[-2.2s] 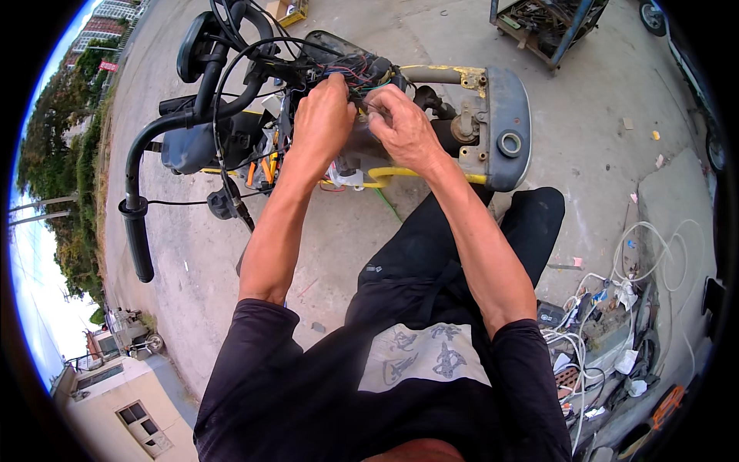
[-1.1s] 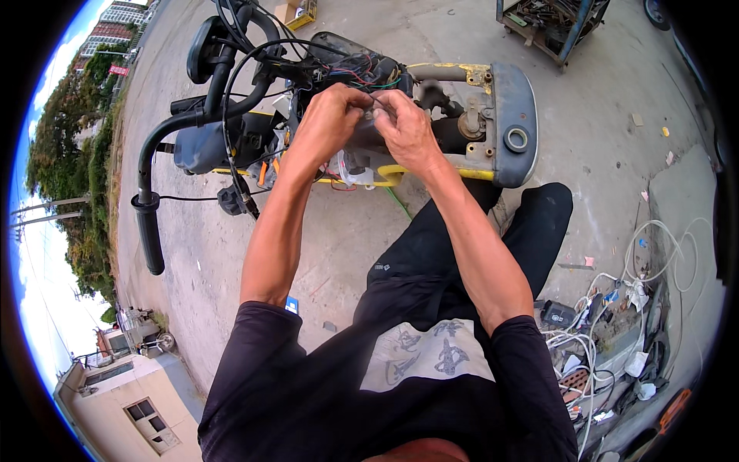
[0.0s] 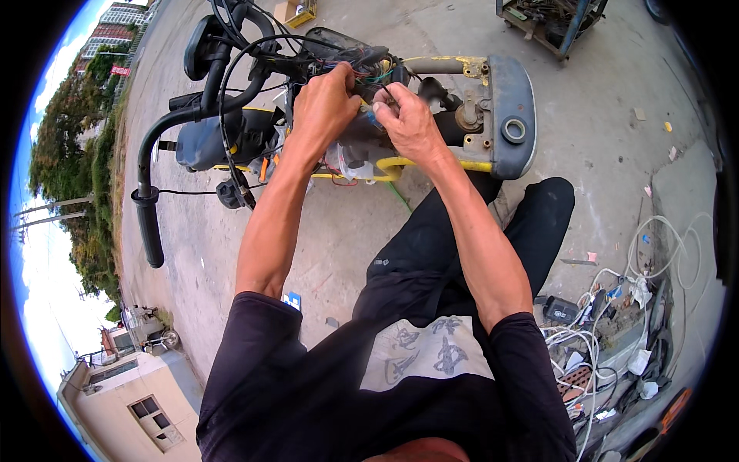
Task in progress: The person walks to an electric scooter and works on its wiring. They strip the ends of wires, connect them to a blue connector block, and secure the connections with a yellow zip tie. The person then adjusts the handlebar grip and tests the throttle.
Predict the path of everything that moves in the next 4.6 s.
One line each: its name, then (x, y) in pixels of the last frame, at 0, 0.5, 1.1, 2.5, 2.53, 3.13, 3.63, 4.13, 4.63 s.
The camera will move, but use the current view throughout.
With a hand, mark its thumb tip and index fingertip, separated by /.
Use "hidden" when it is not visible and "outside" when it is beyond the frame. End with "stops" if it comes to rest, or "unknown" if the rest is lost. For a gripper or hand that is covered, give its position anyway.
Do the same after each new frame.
black zip tie: (387, 92) (379, 84) (386, 87) (392, 76) (392, 77) (401, 85) hidden hidden hidden
bundle of thin coloured wires: (361, 69) (360, 63) (352, 66) (351, 65) (351, 66) (354, 70) (350, 66) stops
left hand: (350, 97)/(345, 85) (359, 89)/(349, 84) (341, 100)/(347, 91) (346, 96)/(351, 88) (345, 96)/(350, 89) (337, 98)/(331, 96) (336, 98)/(332, 95) (334, 97)/(331, 94) (331, 95)/(327, 92)
right hand: (377, 107)/(381, 105) (369, 96)/(373, 93) (364, 98)/(363, 98) (360, 100)/(363, 91) (360, 100)/(363, 91) (381, 97)/(376, 88) (355, 103)/(353, 95) (355, 103)/(358, 98) (351, 100)/(351, 90)

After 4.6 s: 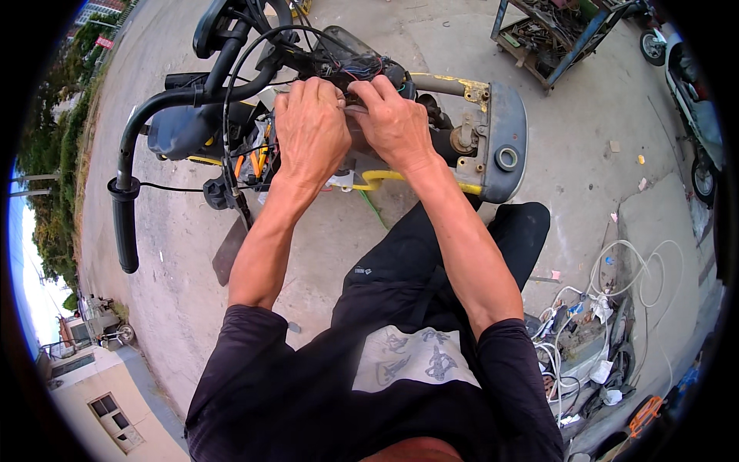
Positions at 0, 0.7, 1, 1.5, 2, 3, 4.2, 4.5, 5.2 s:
black zip tie: hidden (407, 86) (425, 111) (407, 109) (426, 111) (414, 104) (425, 111) (432, 132) (444, 175)
bundle of thin coloured wires: (363, 72) (353, 77) (363, 78) (366, 81) (371, 78) (378, 82) (389, 87) (386, 94) (359, 87)
left hand: (339, 100)/(335, 97) (356, 108)/(352, 110) (361, 108)/(354, 106) (365, 102)/(350, 107) (366, 105)/(353, 105) (364, 108)/(344, 97) (369, 107)/(370, 104) (368, 107)/(372, 105) (385, 155)/(347, 130)
right hand: (357, 108)/(359, 98) (376, 104)/(377, 106) (402, 123)/(402, 121) (389, 120)/(393, 124) (404, 116)/(404, 123) (392, 112)/(391, 123) (400, 113)/(401, 120) (409, 115)/(408, 121) (416, 171)/(415, 175)

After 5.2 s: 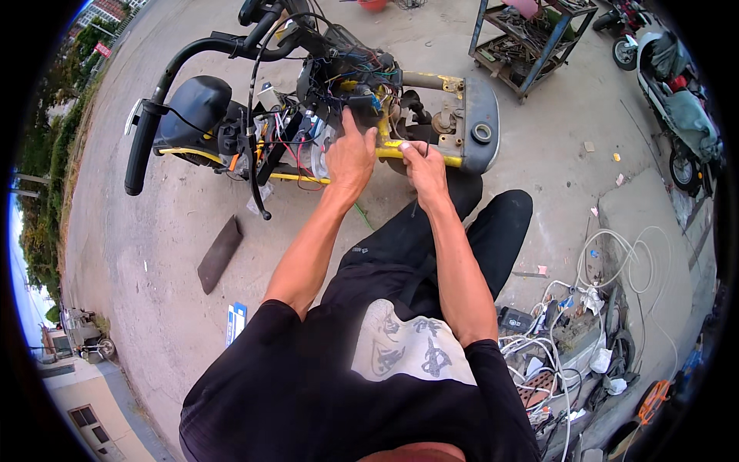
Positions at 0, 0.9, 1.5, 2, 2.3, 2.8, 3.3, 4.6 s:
black zip tie: (426, 149) (433, 155) (408, 127) (374, 127) (366, 127) (354, 126) (372, 121) (380, 128)
left hand: (374, 132)/(342, 112) (375, 120)/(369, 128) (368, 124)/(359, 133) (356, 127)/(336, 128) (357, 132)/(324, 126) (340, 119)/(331, 114) (341, 135)/(328, 146) (368, 129)/(357, 111)
right hand: (401, 145)/(401, 151) (408, 154)/(407, 158) (388, 129)/(388, 125) (363, 129)/(359, 125) (356, 130)/(358, 116) (350, 134)/(339, 120) (360, 125)/(354, 128) (364, 128)/(361, 122)

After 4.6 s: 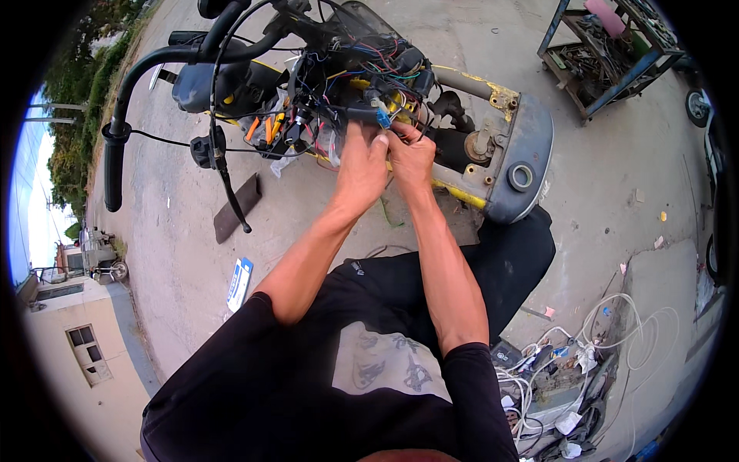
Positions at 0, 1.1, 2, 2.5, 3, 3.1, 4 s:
black zip tie: (403, 136) (366, 121) (387, 130) (389, 121) (390, 123) (395, 124) (427, 121)
left hand: (382, 140)/(375, 114) (363, 118)/(366, 120) (342, 118)/(352, 102) (357, 128)/(358, 111) (361, 122)/(364, 120) (363, 122)/(366, 120) (360, 116)/(367, 96)
right hand: (383, 133)/(382, 124) (360, 135)/(361, 122) (372, 139)/(376, 128) (370, 122)/(376, 122) (376, 126)/(373, 125) (377, 125)/(373, 124) (402, 117)/(400, 121)

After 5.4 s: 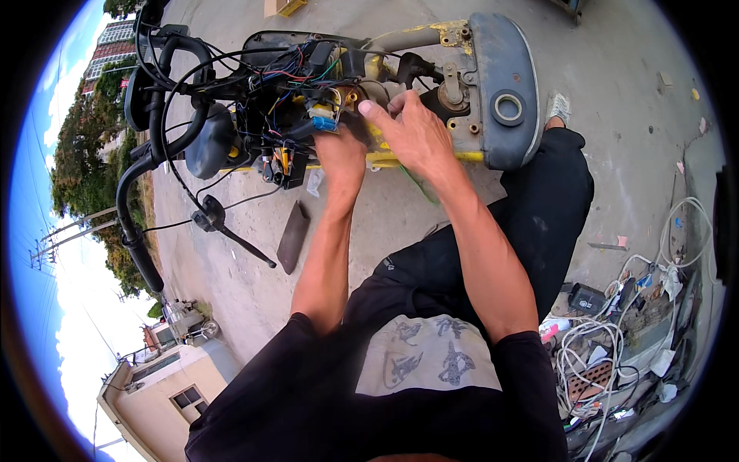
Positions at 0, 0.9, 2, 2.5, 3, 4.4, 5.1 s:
left hand: (340, 122)/(335, 99) (342, 122)/(336, 107) (349, 122)/(341, 109) (357, 118)/(345, 109) (352, 118)/(344, 113) (341, 125)/(348, 118) (340, 114)/(347, 114)
right hand: (370, 109)/(396, 111) (383, 115)/(381, 113) (373, 111)/(366, 106) (390, 112)/(386, 111) (406, 126)/(402, 118) (351, 115)/(360, 109) (355, 121)/(359, 121)

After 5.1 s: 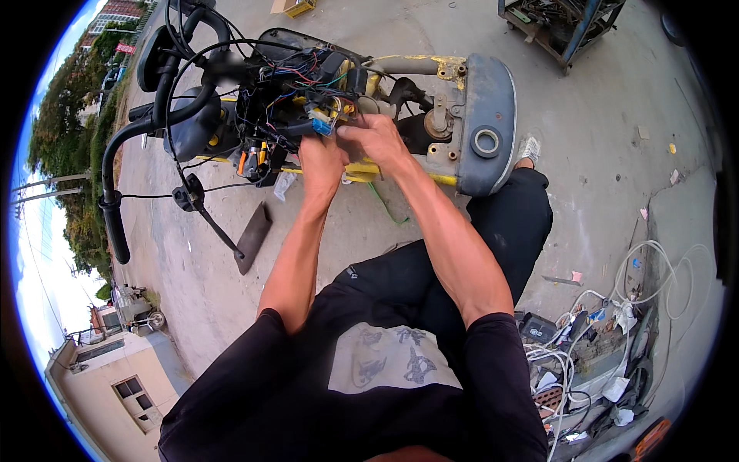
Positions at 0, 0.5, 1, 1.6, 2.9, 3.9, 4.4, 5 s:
left hand: (330, 123)/(336, 125) (339, 128)/(334, 120) (342, 126)/(332, 116) (333, 126)/(327, 110) (311, 135)/(313, 134) (316, 138)/(313, 129) (310, 154)/(314, 143) (320, 150)/(323, 144)
right hand: (342, 133)/(344, 134) (392, 123)/(368, 128) (394, 141)/(389, 137) (354, 129)/(356, 128) (333, 127)/(334, 129) (351, 122)/(346, 136) (348, 126)/(342, 126) (343, 135)/(338, 133)

